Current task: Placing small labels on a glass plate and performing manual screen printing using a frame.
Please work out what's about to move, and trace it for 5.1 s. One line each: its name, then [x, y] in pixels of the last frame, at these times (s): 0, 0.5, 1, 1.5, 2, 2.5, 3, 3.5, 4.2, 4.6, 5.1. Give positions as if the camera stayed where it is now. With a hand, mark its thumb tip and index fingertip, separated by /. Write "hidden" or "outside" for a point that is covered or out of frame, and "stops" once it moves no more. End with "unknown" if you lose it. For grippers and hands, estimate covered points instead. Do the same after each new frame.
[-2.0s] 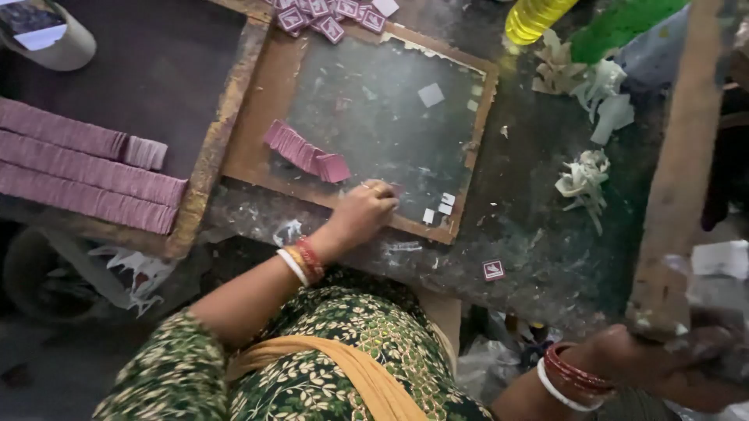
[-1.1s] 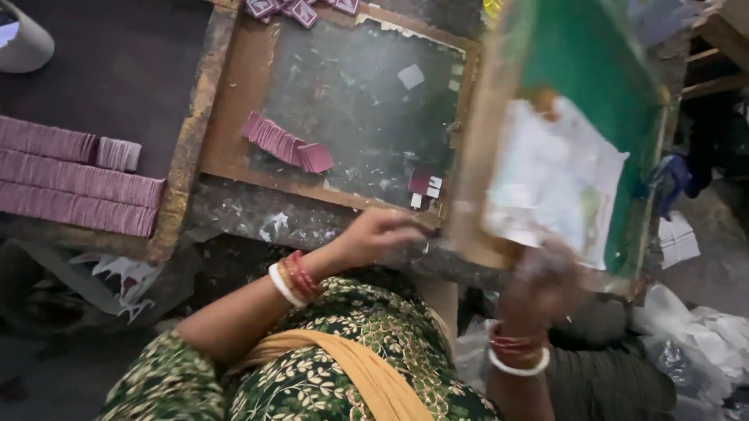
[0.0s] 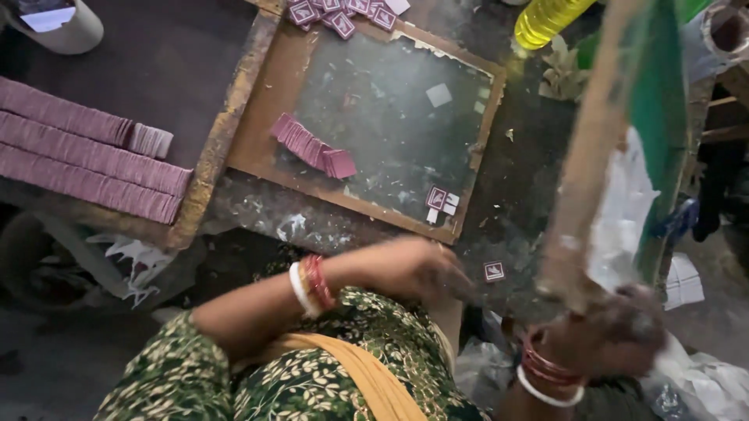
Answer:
wooden screen printing frame with green mesh: [620, 146] [698, 181] [691, 178] [690, 180] [552, 161] [537, 171] [592, 162] [702, 175] [701, 185] [696, 188] [569, 160]
small ink-stained squeegee: [626, 298] [734, 289] [714, 287] [720, 281] [506, 244] [444, 168] [565, 286] [742, 287] [733, 280] [725, 282] [536, 250]
small square pink label: [437, 198] [385, 62] hidden hidden hidden hidden hidden hidden hidden hidden hidden
small square pink label: hidden hidden [391, 190] [437, 191] [438, 193] [438, 196] [439, 200] [428, 158] hidden hidden hidden
small square pink label: hidden hidden hidden hidden hidden hidden hidden hidden [403, 193] [441, 193] [436, 191]
left hand: [444, 290]/[468, 272] [372, 99]/[364, 90] [389, 200]/[391, 196] [430, 208]/[437, 203] [422, 242]/[418, 240] [385, 248]/[372, 231] [446, 305]/[464, 270] [430, 161]/[428, 158] [393, 208]/[404, 202] [432, 210]/[440, 203] [424, 251]/[431, 244]
right hand: [622, 304]/[632, 297] [727, 358]/[735, 363] [707, 349]/[725, 352] [717, 333]/[739, 333] [506, 248]/[508, 233] [447, 174]/[439, 163] [542, 271]/[556, 262] [737, 338]/[748, 341] [711, 331]/[745, 340] [725, 333]/[746, 333] [540, 259]/[535, 254]

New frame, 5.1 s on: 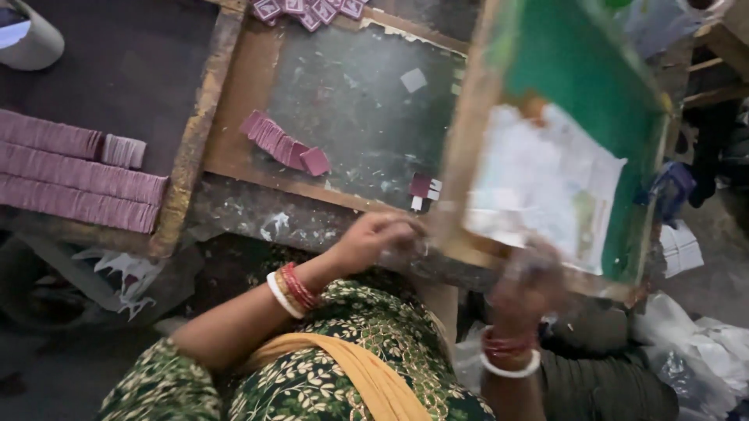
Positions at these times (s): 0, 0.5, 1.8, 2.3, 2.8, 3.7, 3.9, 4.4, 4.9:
wooden screen printing frame with green mesh: [552, 146] [525, 157] [675, 181] [680, 173] [683, 170] [519, 165] [522, 168] [647, 150] [656, 155]
small ink-stained squeegee: [524, 240] [431, 155] hidden [718, 271] [721, 271] [418, 213] [442, 240] [672, 259] [684, 265]
small square pink label: hidden hidden hidden [407, 182] [428, 188] hidden hidden [423, 191] [423, 191]
left hand: [412, 247]/[419, 239] [381, 244]/[362, 228] [331, 169]/[324, 157] [397, 203]/[406, 193] [419, 208]/[428, 204] [375, 244]/[361, 232] [393, 265]/[383, 247] [419, 174]/[413, 169] [400, 171]/[394, 169]
right hand: [528, 248]/[523, 243] [432, 166]/[422, 151] [694, 356]/[713, 330] [680, 346]/[719, 343] [718, 339]/outside [423, 234]/[415, 216] [440, 257]/[443, 242] [679, 306]/[696, 293] [682, 315]/[725, 321]

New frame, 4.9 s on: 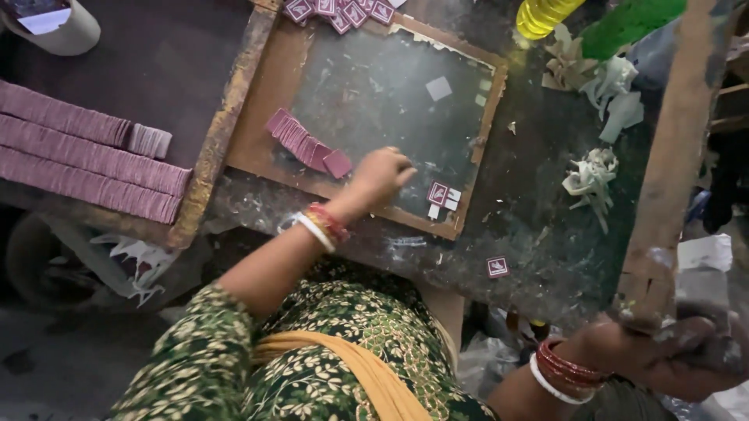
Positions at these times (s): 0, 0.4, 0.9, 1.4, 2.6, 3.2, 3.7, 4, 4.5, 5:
wooden screen printing frame with green mesh: [679, 164] [693, 166] [687, 171] [673, 158] [596, 152] [536, 163] [619, 145] [673, 156] [671, 161] [687, 164]
small ink-stained squeegee: [703, 275] [724, 277] [716, 267] [693, 255] [567, 266] [435, 193] [621, 284] [700, 270] [696, 276] [709, 273]
short fanned stack of pink labels: [308, 144] [308, 144] [308, 144] [308, 144] [308, 144] [308, 144] [308, 144] [308, 144] [320, 164] [328, 143]
small square pink label: hidden hidden [432, 169] [439, 184] [440, 190] [440, 190] [440, 190] [439, 187] hidden hidden
left hand: [414, 171]/[408, 168] [358, 94]/[345, 88] [422, 188]/[432, 185] [430, 199]/[438, 198] [444, 236]/[450, 232] [391, 244]/[373, 227] [433, 233]/[446, 225] [436, 163]/[429, 157] [347, 154]/[328, 128] [379, 171]/[373, 169]
right hand: [700, 325]/[743, 333] [716, 336]/[744, 342] [716, 322]/[736, 323] [698, 307]/[715, 302] [571, 269]/[570, 261] [439, 213]/[430, 198] [617, 294]/[634, 290] [698, 318]/[714, 316] [664, 310]/[713, 326] [714, 337]/[743, 347]

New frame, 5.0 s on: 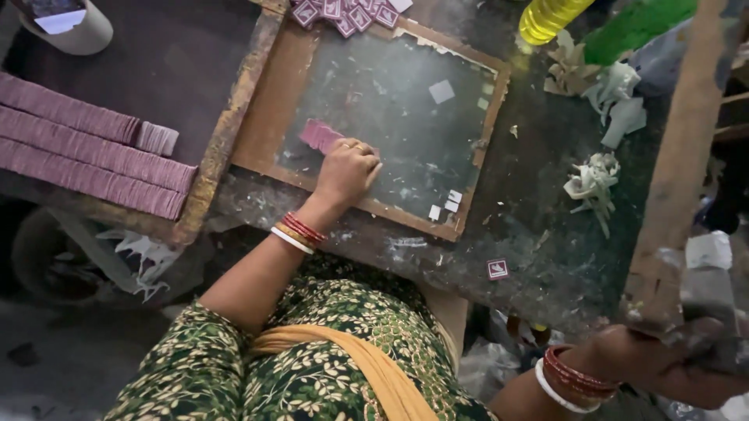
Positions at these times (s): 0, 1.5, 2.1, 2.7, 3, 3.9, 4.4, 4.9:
wooden screen printing frame with green mesh: [688, 164] [540, 157] [538, 168] [599, 159] [621, 148] [653, 158] [586, 146] [535, 173]
small ink-stained squeegee: [709, 271] [477, 180] [441, 180] [589, 284] [631, 285] [664, 263] [573, 267] [439, 174]
small square pink label: [372, 157] hidden hidden [437, 194] [422, 120] hidden hidden hidden
left hand: [381, 169]/[376, 167] [391, 240]/[379, 223] [391, 250]/[379, 228] [432, 199]/[429, 198] [408, 116]/[401, 114] [438, 204]/[444, 199] [428, 258]/[429, 253] [386, 247]/[375, 233]
right hand: [713, 334]/[742, 344] [473, 186]/[470, 176] [445, 194]/[437, 181] [583, 281]/[597, 274] [629, 305]/[647, 298] [680, 311]/[695, 303] [577, 271]/[579, 256] [447, 189]/[438, 170]

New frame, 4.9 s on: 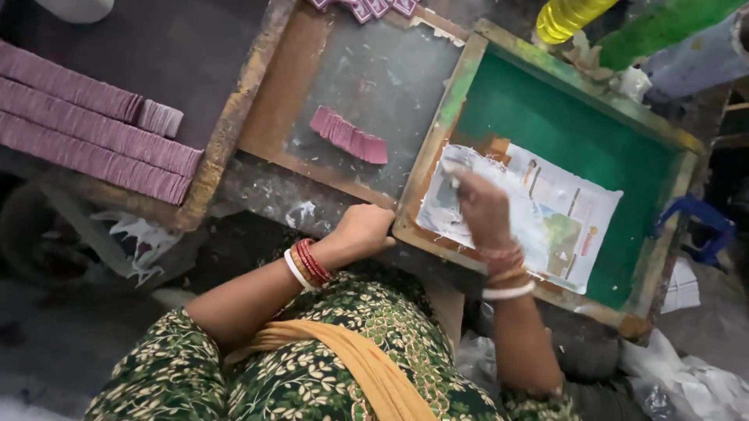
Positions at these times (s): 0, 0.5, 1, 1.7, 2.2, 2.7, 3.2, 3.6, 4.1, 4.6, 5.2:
wooden screen printing frame with green mesh: [550, 178] [604, 158] [685, 167] [678, 170] [651, 156] [545, 172] [573, 174] [678, 164] [679, 171] [702, 184] [563, 168]
small ink-stained squeegee: [452, 173] [574, 272] [696, 286] [683, 274] [644, 287] [459, 169] [507, 270] [681, 275] [691, 282] [714, 287] [474, 246]
small square pink label: [447, 189] [447, 189] [426, 42] hidden hidden hidden hidden hidden hidden hidden hidden
small square pink label: hidden hidden hidden hidden hidden hidden hidden hidden [375, 149] [454, 184] hidden
left hand: [392, 243]/[381, 228] [449, 267]/[469, 251] [413, 92]/[406, 93] [441, 199]/[449, 194] [448, 235]/[445, 232] [390, 238]/[378, 224] [428, 280]/[437, 255] [448, 169]/[443, 164] [379, 153]/[375, 150] [445, 198]/[451, 195] [422, 239]/[400, 226]
right hand: [459, 188]/[452, 169] [555, 272]/[565, 262] [702, 336]/[718, 331] [693, 322]/[704, 317] [663, 300]/[660, 287] [461, 174]/[455, 158] [489, 260]/[494, 246] [682, 323]/[694, 316] [695, 330]/[707, 324] [722, 338]/[738, 331] [475, 246]/[477, 229]

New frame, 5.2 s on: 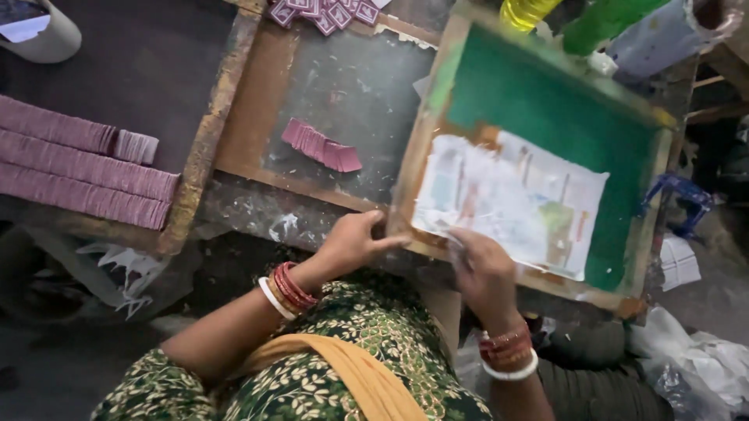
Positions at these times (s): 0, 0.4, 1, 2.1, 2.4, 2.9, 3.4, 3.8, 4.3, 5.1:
wooden screen printing frame with green mesh: [535, 161] [525, 162] [616, 146] [652, 168] [649, 164] [635, 154] [525, 164] [519, 167] [625, 150] [653, 155]
small ink-stained squeegee: [456, 246] [429, 179] [621, 277] [673, 264] [669, 259] [648, 248] [445, 173] [418, 231] [652, 254] [674, 268]
left hand: [406, 243]/[385, 232] [379, 242]/[368, 222] [422, 184]/[414, 184] [427, 199]/[437, 193] [429, 202]/[434, 199] [428, 216]/[429, 213] [381, 246]/[364, 229] [380, 252]/[365, 234] [425, 175]/[421, 171] [425, 183]/[423, 175]
right hand: [457, 246]/[458, 228] [431, 202]/[423, 188] [597, 284]/[612, 272] [677, 316]/[697, 303] [675, 310]/[690, 298] [651, 300]/[669, 288] [444, 176]/[442, 167] [425, 255]/[418, 234] [658, 307]/[670, 292] [678, 317]/[688, 316]

